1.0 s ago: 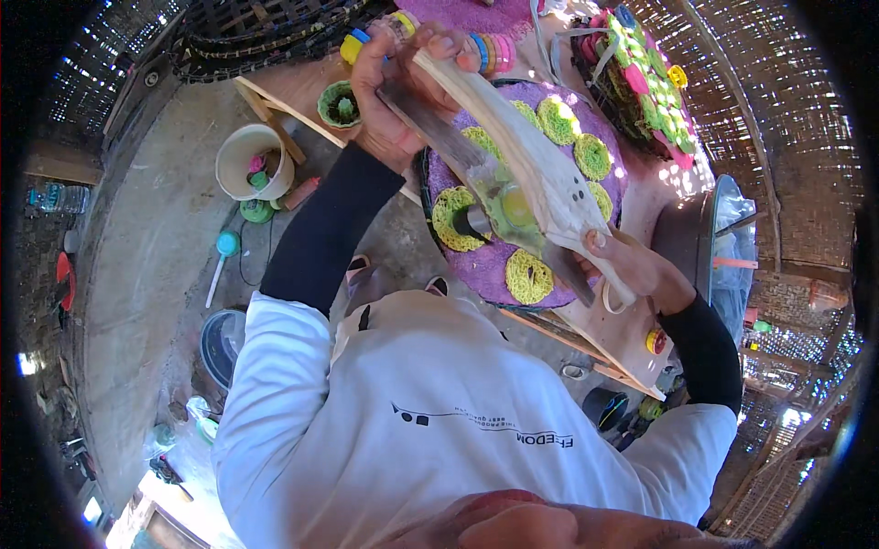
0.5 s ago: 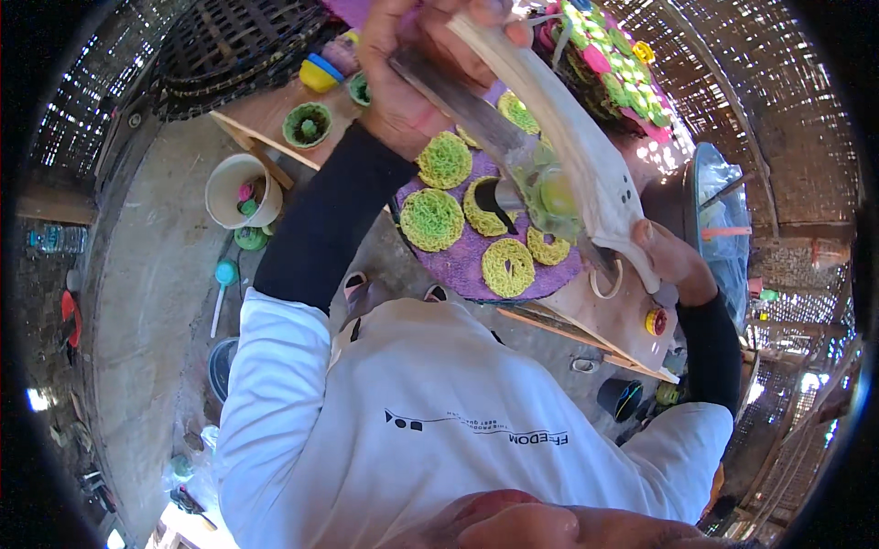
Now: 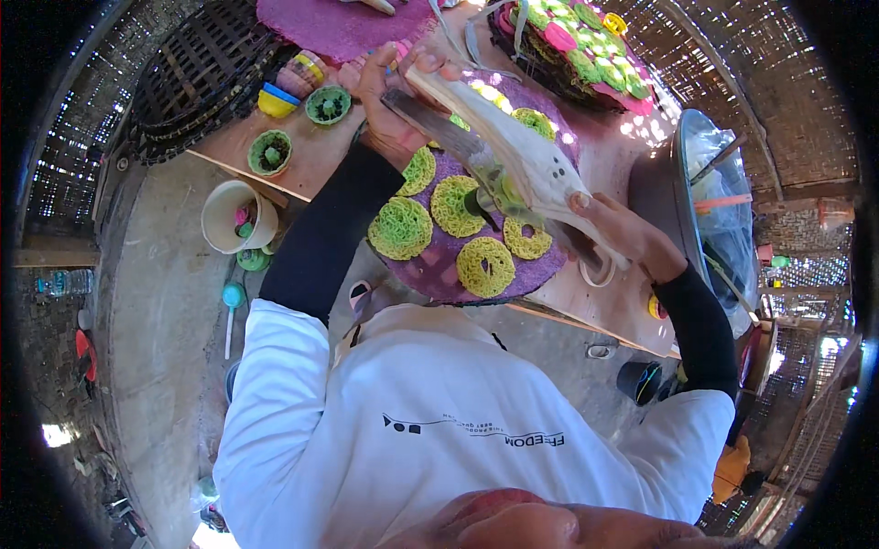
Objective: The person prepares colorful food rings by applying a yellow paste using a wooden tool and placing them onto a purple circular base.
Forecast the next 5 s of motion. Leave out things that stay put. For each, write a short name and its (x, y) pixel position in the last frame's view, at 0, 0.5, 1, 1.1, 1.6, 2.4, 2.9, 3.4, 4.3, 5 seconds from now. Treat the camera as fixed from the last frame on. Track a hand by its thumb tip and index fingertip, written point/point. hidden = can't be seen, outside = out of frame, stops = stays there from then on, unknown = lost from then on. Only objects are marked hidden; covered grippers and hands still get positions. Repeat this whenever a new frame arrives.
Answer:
wooden dough press: (511, 162) (545, 120) (534, 111) (536, 101) (591, 120) (597, 133) (577, 196) (568, 191) (536, 214) (629, 254)
left hand: (378, 43)/(415, 50) outside/(470, 1) (445, 1)/(462, 15) outside (522, 3)/(539, 21) (539, 4)/(555, 23) (523, 65)/(533, 84) (503, 36)/(524, 60) (445, 45)/(490, 42) (408, 278)/(419, 291)
right hand: (567, 196)/(551, 223) (592, 152)/(569, 183) (579, 147)/(564, 178) (582, 139)/(563, 167) (632, 151)/(605, 176) (631, 177)/(608, 208) (610, 240)/(589, 264) (603, 242)/(590, 263) (574, 269)/(561, 273) (601, 304)/(616, 296)

